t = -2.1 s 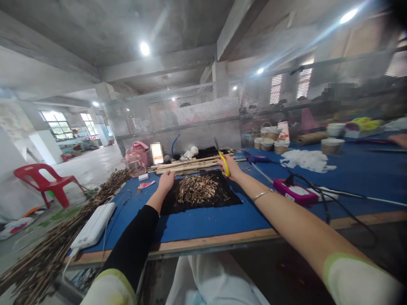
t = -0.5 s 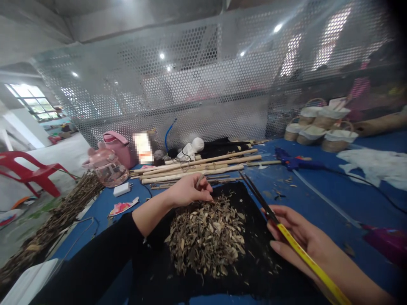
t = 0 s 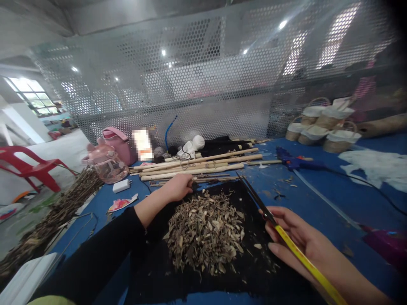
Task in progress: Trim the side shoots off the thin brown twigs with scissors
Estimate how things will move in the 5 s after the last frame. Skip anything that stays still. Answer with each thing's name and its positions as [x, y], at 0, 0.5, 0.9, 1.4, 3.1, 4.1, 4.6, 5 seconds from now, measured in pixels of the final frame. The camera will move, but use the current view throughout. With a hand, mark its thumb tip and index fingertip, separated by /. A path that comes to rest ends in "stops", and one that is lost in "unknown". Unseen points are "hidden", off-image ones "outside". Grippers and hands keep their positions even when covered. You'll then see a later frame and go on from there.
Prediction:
yellow-handled scissors: [278, 228] [278, 227] [277, 227] [280, 228] hidden hidden [218, 231] [219, 233]
thin brown twig: hidden hidden hidden hidden [168, 218] [203, 236] [204, 240] [204, 253]
left hand: [189, 190]/[189, 189] [205, 197]/[201, 192] [199, 191]/[201, 192] [206, 195]/[206, 193] [177, 221]/[184, 211] [203, 244]/[210, 224] [201, 248]/[209, 229] [202, 260]/[208, 261]

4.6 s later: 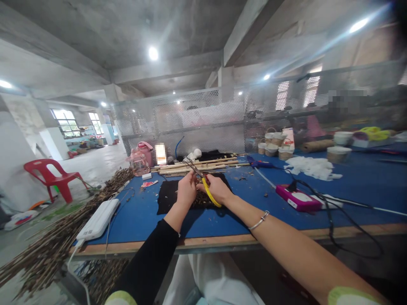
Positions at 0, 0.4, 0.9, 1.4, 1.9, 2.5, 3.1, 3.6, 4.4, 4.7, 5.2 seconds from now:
thin brown twig: [196, 176] [195, 178] [194, 179] [196, 180] [194, 181] [194, 182] [188, 182] [194, 183] stops
left hand: [195, 177]/[198, 174] [195, 177]/[197, 183] [194, 180]/[197, 181] [196, 182]/[200, 182] [195, 181]/[200, 183] [195, 181]/[199, 182] [185, 176]/[188, 175] [194, 179]/[196, 184] [193, 180]/[196, 185] [192, 180]/[195, 187] [194, 181]/[196, 189]

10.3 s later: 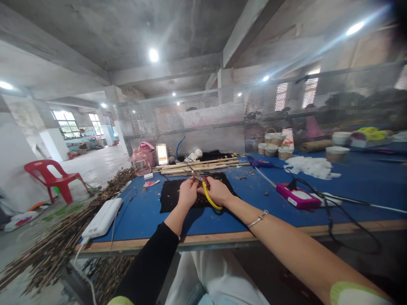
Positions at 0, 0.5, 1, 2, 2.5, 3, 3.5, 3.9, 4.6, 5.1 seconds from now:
left hand: [198, 180]/[202, 180] [200, 181]/[204, 184] [201, 181]/[205, 183] [199, 185]/[201, 186] [197, 187]/[199, 188] [193, 186]/[195, 190] [194, 186]/[195, 191] [196, 186]/[196, 192] [188, 181]/[190, 186] [199, 183]/[202, 182]

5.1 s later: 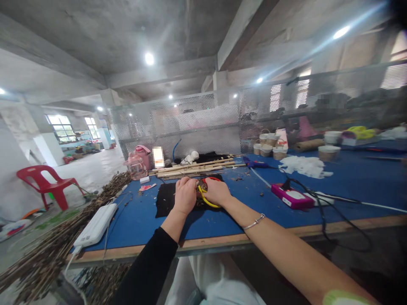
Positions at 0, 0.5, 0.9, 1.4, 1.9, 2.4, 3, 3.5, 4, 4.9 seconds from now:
yellow-handled scissors: [200, 187] [202, 183] [206, 178] [205, 179] [198, 184] [198, 186] [198, 186] [197, 186] [198, 186] [200, 186]
thin brown twig: hidden hidden [172, 182] [174, 183] [190, 183] [191, 185] [192, 185] [190, 186] [193, 188] hidden
left hand: [195, 186]/[198, 185] [181, 181]/[181, 180] [177, 183]/[175, 184] [177, 184]/[177, 185] [190, 182]/[194, 182] [192, 183]/[195, 183] [191, 183]/[195, 185] [190, 184]/[195, 185] [192, 185]/[196, 189] [193, 185]/[197, 191]
right hand: [199, 192]/[206, 187] [200, 190]/[209, 185] [202, 184]/[210, 184] [201, 187]/[208, 186] [195, 193]/[200, 186] [194, 196]/[200, 186] [195, 194]/[202, 189] [194, 198]/[202, 188] unknown

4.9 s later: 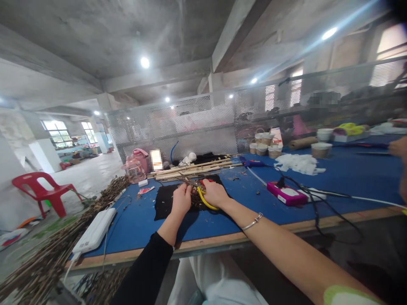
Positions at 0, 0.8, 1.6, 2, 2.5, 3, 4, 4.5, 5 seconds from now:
yellow-handled scissors: [198, 187] [198, 187] [197, 188] [201, 182] [207, 174] [216, 174] [197, 181] stops
left hand: [190, 187]/[194, 193] [191, 187]/[193, 195] [192, 189]/[194, 196] [196, 191]/[196, 198] [162, 178]/[162, 177] [168, 180]/[167, 178] [188, 178]/[193, 179] [191, 182]/[195, 179] [191, 181]/[195, 181]
right hand: [204, 193]/[204, 188] [199, 192]/[204, 190] [201, 192]/[204, 191] [204, 188]/[206, 189] [208, 180]/[211, 179] [213, 180]/[217, 179] [193, 191]/[198, 184] [193, 194]/[199, 186] [194, 191]/[200, 189]

